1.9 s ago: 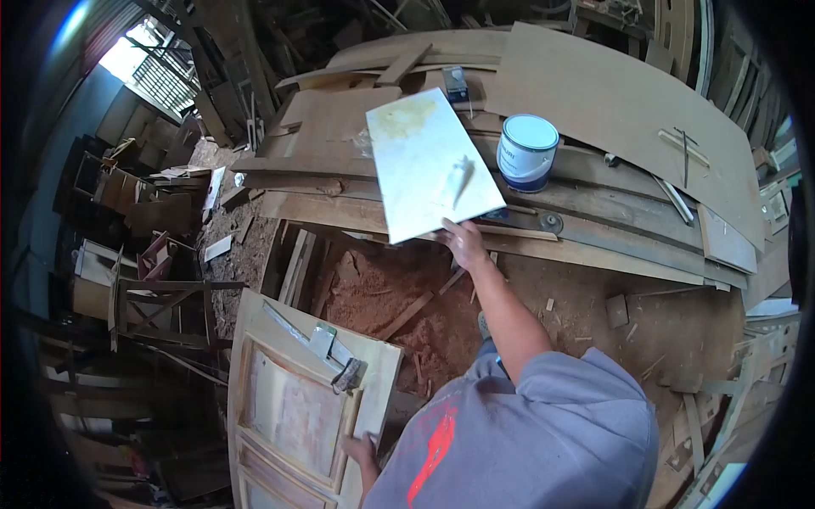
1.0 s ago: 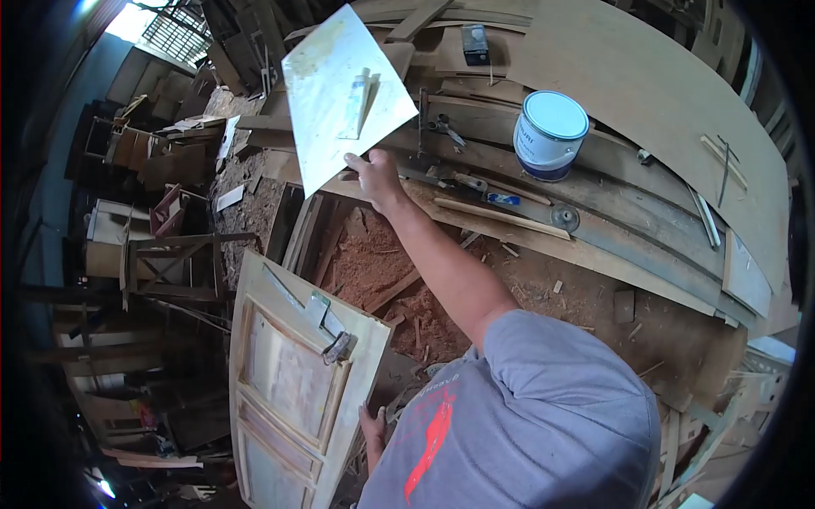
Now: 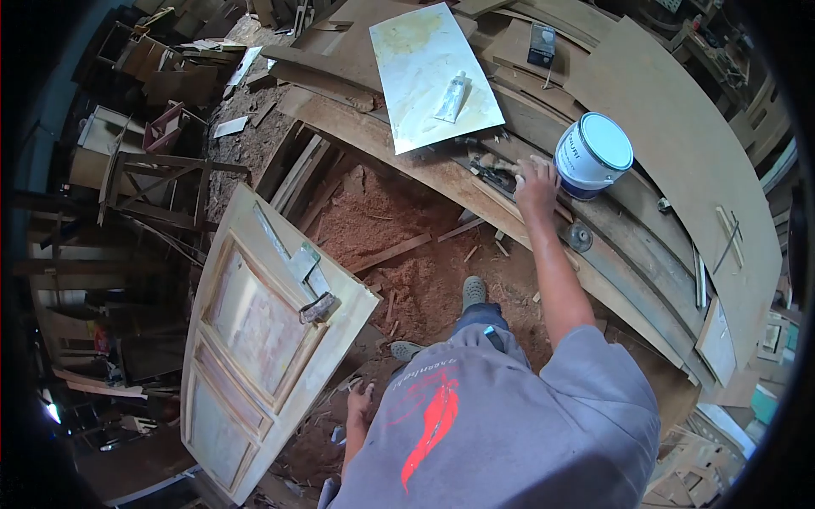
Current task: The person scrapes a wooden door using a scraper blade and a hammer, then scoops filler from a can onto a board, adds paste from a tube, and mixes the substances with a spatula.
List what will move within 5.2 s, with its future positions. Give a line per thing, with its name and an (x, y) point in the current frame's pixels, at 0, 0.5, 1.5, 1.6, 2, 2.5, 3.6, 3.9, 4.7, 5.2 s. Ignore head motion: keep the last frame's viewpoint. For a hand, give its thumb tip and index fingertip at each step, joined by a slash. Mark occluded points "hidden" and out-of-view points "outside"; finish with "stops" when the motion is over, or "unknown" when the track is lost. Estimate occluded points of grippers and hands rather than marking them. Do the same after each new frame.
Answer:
small paste tube: (452, 98) (452, 98) (452, 98) (452, 98) (452, 98) (452, 98) (452, 98) (452, 98) (452, 98) (456, 82)
dark slotted scraper blade: (500, 178) (484, 176) (293, 304) (279, 298) (245, 278) (278, 284) (331, 366) (329, 347) (329, 341) (341, 315)
left hand: (375, 386)/(362, 381) (368, 383)/(358, 381) (263, 346)/(259, 343) (256, 338)/(251, 336) (259, 334)/(251, 332) (263, 334)/(250, 330) (338, 364)/(331, 359) (329, 351)/(324, 344) (333, 348)/(328, 345) (346, 323)/(340, 318)
right hand: (518, 175)/(519, 169) (496, 183)/(494, 172) (292, 303)/(296, 295) (277, 297)/(280, 288) (247, 281)/(247, 275) (285, 289)/(281, 273) (314, 361)/(322, 323) (334, 329)/(337, 288) (386, 301)/(383, 298) (426, 117)/(406, 105)

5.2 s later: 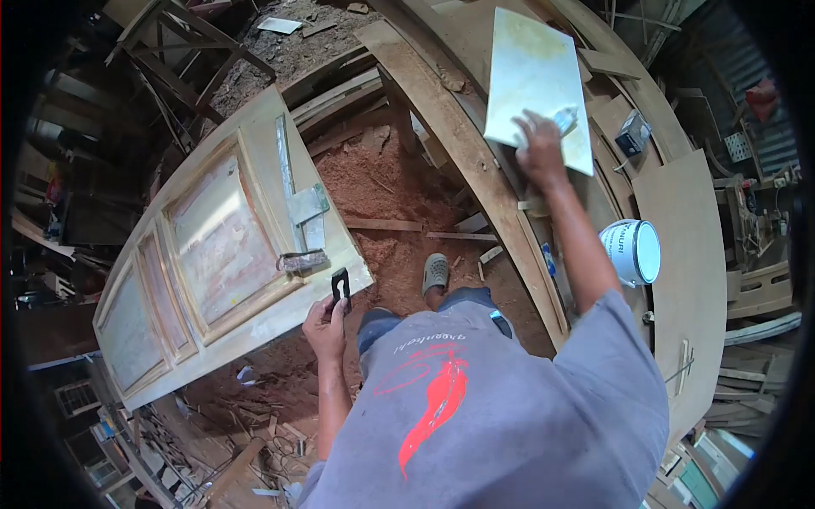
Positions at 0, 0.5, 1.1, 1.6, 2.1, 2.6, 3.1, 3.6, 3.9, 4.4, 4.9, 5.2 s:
white stained mixing board: (537, 87) (557, 63) (533, 78) (533, 78) (533, 78) (533, 78) (533, 78) (533, 78) (533, 78) hidden hidden hidden
small paste tube: (560, 123) (603, 107) (547, 124) (547, 124) (547, 124) hidden hidden hidden hidden hidden hidden hidden
dark slotted scraper blade: (340, 290) (355, 297) (320, 334) (298, 316) (274, 246) (235, 237) (214, 182) (218, 139) (220, 137) stops
ball-peen hammer: hidden (550, 164) (528, 182) (495, 224) (287, 209) (269, 150) (255, 106) (251, 96) (249, 95) (211, 85) (210, 84) (182, 89)
left hand: (343, 301)/(337, 292) (357, 311)/(353, 303) (324, 340)/(319, 335) (300, 321)/(297, 317) (275, 247)/(271, 243) (236, 232)/(231, 236) (214, 176)/(215, 180) (219, 134)/(220, 138) (220, 132)/(220, 137) (223, 131)/(223, 134) stops
right hand: (526, 141)/(517, 120) (594, 132)/(596, 115) (519, 170)/(531, 165) (536, 159)/(518, 182) (314, 222)/(291, 189) (289, 158)/(304, 154) (274, 116)/(277, 118) (268, 102)/(271, 104) (265, 101)/(270, 105) (229, 89)/(229, 91) (229, 88)/(228, 88) (200, 92)/(193, 94)

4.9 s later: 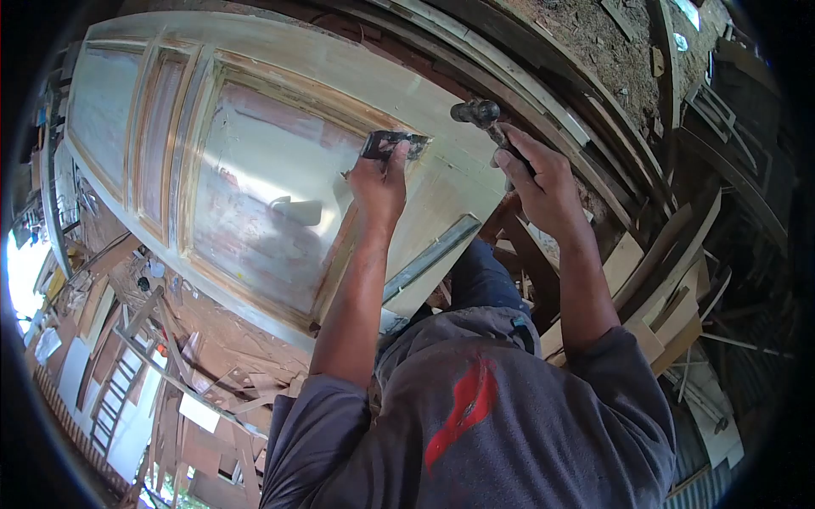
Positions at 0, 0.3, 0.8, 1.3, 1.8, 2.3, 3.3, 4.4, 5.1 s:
dark slotted scraper blade: (396, 146) (400, 148) (405, 152) (405, 151) (405, 158) (409, 158) (416, 156) (400, 158) (396, 162)
ball-peen hammer: (499, 136) (444, 109) (425, 142) (478, 115) (430, 143) (474, 111) (475, 118) (486, 180) (405, 151)
left hand: (403, 143)/(398, 140) (411, 144)/(406, 138) (419, 156)/(415, 158) (415, 150)/(412, 143) (418, 156)/(414, 151) (423, 158)/(420, 150) (426, 162)/(420, 150) (409, 157)/(406, 152) (409, 159)/(407, 159)
right hand: (500, 157)/(502, 129) (463, 144)/(449, 99) (458, 163)/(426, 134) (502, 142)/(486, 98) (467, 168)/(435, 128) (494, 143)/(475, 94) (498, 155)/(483, 119) (492, 199)/(494, 174) (437, 166)/(400, 136)

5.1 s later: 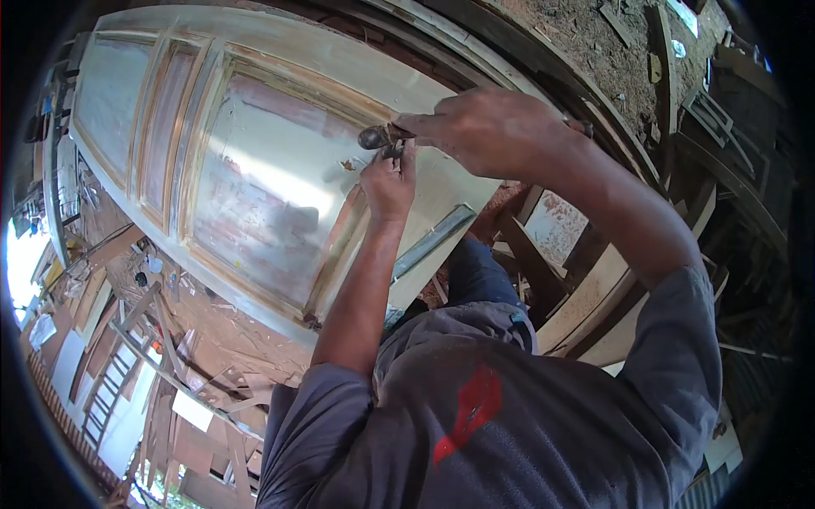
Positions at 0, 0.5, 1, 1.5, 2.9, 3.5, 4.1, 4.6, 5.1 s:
dark slotted scraper blade: (393, 150) (395, 141) (393, 145) (406, 147) (383, 232) (359, 295) (337, 348) (346, 390) (305, 396)
ball-peen hammer: (401, 132) (396, 116) (389, 126) (446, 108) (496, 167) stops
left hand: (406, 147)/(404, 148) (406, 141)/(403, 143) (406, 144)/(403, 146) (422, 143)/(415, 134) (391, 235)/(387, 231) (362, 300)/(365, 300) (300, 347)/(296, 337) (332, 365)/(328, 352) (303, 400)/(303, 384)
right hand: (431, 145)/(396, 116) (434, 136)/(397, 101) (431, 147)/(396, 119) (476, 134)/(448, 99) (438, 186)/(425, 162) (375, 307)/(377, 297) (347, 360)/(352, 353) (353, 400)/(356, 392) (307, 404)/(312, 399)

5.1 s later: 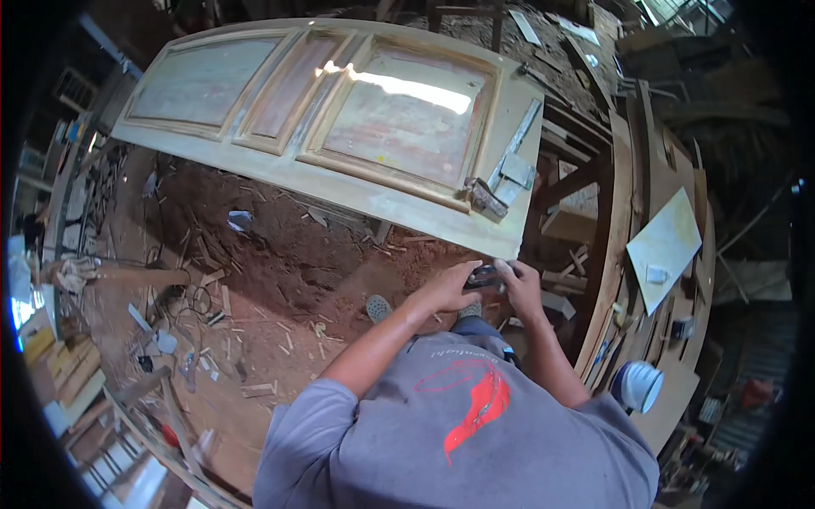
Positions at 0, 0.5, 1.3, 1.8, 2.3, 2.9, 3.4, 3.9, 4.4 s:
dark slotted scraper blade: (485, 276) (500, 245) (497, 220) (491, 214) (496, 216) (512, 207) (504, 205) stops
ball-peen hammer: (537, 80) (537, 80) (537, 80) (537, 80) (537, 80) (537, 80) (539, 81) (541, 84) (552, 223)
worn brown sanding block: (485, 200) (485, 200) (485, 200) (485, 200) (488, 195) (499, 178) stops
left hand: (479, 296)/(477, 261) (424, 295)/(417, 279) (461, 227)/(453, 192) (455, 238)/(441, 194) (482, 231)/(485, 202) (502, 220)/(507, 189) (499, 218)/(502, 190) (496, 218)/(499, 195) (497, 226)/(506, 206)
right hand: (498, 267)/(496, 274) (497, 251)/(500, 249) (504, 214)/(505, 218) (499, 208)/(501, 214) (498, 209)/(504, 214) (519, 197)/(523, 201) (553, 96)/(556, 83) (548, 97)/(554, 95) (545, 242)/(547, 254)

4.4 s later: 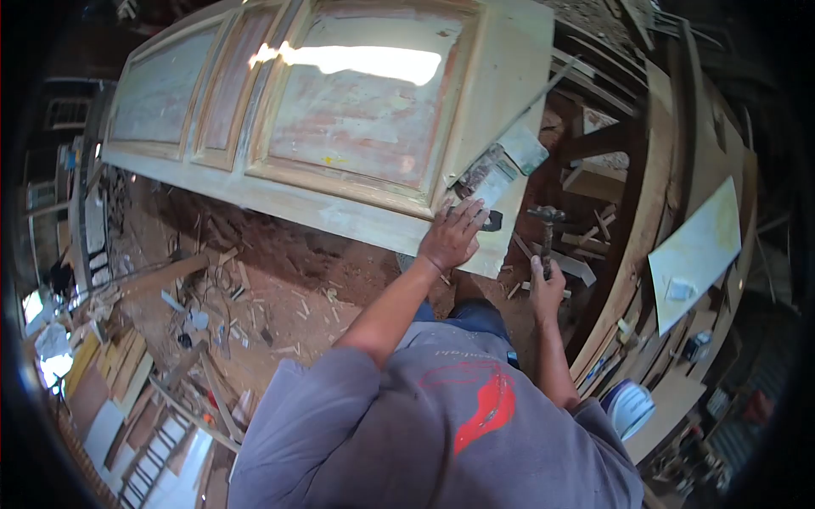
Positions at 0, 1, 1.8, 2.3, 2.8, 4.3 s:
dark slotted scraper blade: (485, 220) (462, 219) (460, 228) (457, 227) (459, 228) (428, 276)
ball-peen hammer: (546, 238) (532, 275) (533, 272) (515, 265) (509, 267) (486, 223)
left hand: (472, 238)/(484, 214) (483, 240)/(494, 227) (478, 240)/(487, 231) (478, 241)/(486, 231) (478, 241)/(485, 233) (431, 285)/(432, 265)
right hand: (535, 260)/(537, 273) (516, 289)/(516, 300) (517, 285)/(508, 291) (507, 279)/(500, 289) (501, 283)/(494, 296) (492, 255)/(505, 241)

